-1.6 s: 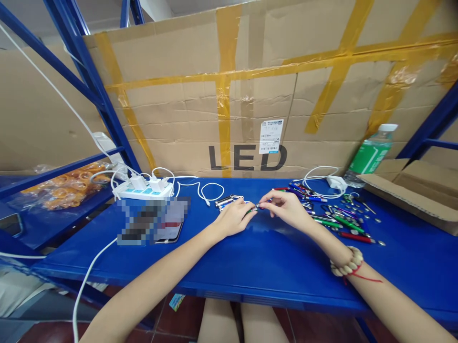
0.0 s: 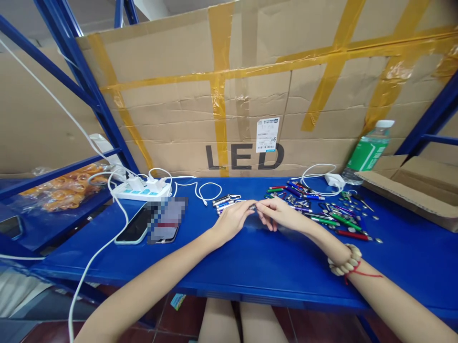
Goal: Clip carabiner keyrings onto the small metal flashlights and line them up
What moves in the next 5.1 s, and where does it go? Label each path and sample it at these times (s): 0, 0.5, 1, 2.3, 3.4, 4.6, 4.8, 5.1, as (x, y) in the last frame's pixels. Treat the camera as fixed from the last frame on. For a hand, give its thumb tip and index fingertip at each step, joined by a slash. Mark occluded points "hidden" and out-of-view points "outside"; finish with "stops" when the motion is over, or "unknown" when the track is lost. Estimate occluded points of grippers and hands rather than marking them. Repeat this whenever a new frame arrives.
blue carabiner keyring: hidden (258, 201) (256, 205) (255, 207) (255, 212) (261, 201) (261, 203) (257, 210)
left hand: (252, 210)/(258, 203) (250, 208)/(255, 203) (249, 209)/(254, 205) (248, 212)/(253, 208) (249, 217)/(250, 215) (249, 208)/(256, 203) (249, 209)/(257, 207) (251, 214)/(255, 217)
right hand: (253, 208)/(261, 219) (255, 207)/(255, 202) (257, 209)/(255, 206) (255, 210)/(253, 209) (255, 215)/(255, 215) (256, 207)/(255, 202) (258, 207)/(257, 204) (256, 213)/(257, 211)

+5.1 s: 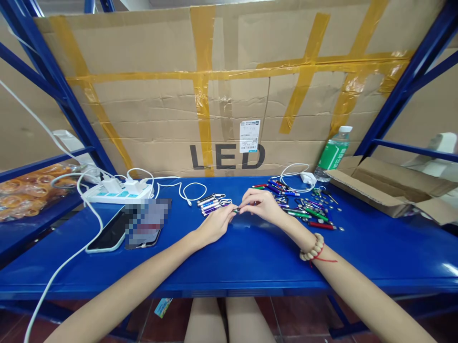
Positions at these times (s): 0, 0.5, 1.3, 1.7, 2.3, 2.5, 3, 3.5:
blue carabiner keyring: (240, 208) (238, 206) (247, 197) hidden hidden hidden hidden hidden
left hand: (234, 212)/(238, 215) (233, 212)/(236, 214) (236, 206)/(237, 202) (235, 207)/(237, 203) (236, 208)/(236, 204) (236, 207)/(236, 203) (207, 187)/(207, 187) (158, 186)/(156, 186)
right hand: (239, 210)/(239, 209) (236, 212)/(239, 212) (245, 193)/(246, 197) (275, 191)/(279, 194) (266, 195)/(269, 189) (263, 196)/(263, 193) (266, 196)/(265, 195) (265, 196)/(265, 196)

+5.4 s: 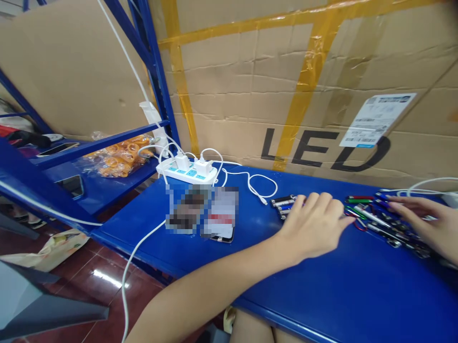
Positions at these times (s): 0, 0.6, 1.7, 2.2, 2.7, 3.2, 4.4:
green metal mini flashlight: hidden hidden (323, 221) (339, 223) hidden hidden (346, 225)
blue carabiner keyring: hidden hidden (382, 225) (367, 226) (363, 228) (360, 237) (385, 226)
left hand: (354, 219)/(332, 215) (329, 203)/(327, 210) (342, 220)/(328, 220) (354, 232)/(347, 225) (354, 233)/(348, 226) (359, 240)/(352, 235) (352, 227)/(357, 225)

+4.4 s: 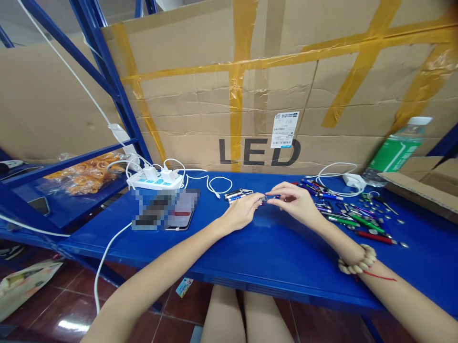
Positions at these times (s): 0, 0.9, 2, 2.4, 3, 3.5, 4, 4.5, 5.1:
green metal mini flashlight: (259, 201) (258, 210) (259, 202) (260, 204) (261, 208) hidden hidden hidden hidden
blue carabiner keyring: (273, 196) (265, 209) (274, 198) (271, 204) (268, 206) hidden hidden hidden hidden
left hand: (260, 201)/(266, 201) (260, 212)/(262, 211) (259, 202)/(264, 198) (261, 208)/(266, 208) (261, 210)/(264, 208) (262, 209)/(266, 205) stops
right hand: (267, 202)/(266, 198) (261, 214)/(269, 215) (267, 201)/(266, 198) (268, 205)/(266, 205) (264, 209)/(267, 210) (265, 205)/(268, 209) (265, 205)/(268, 206) stops

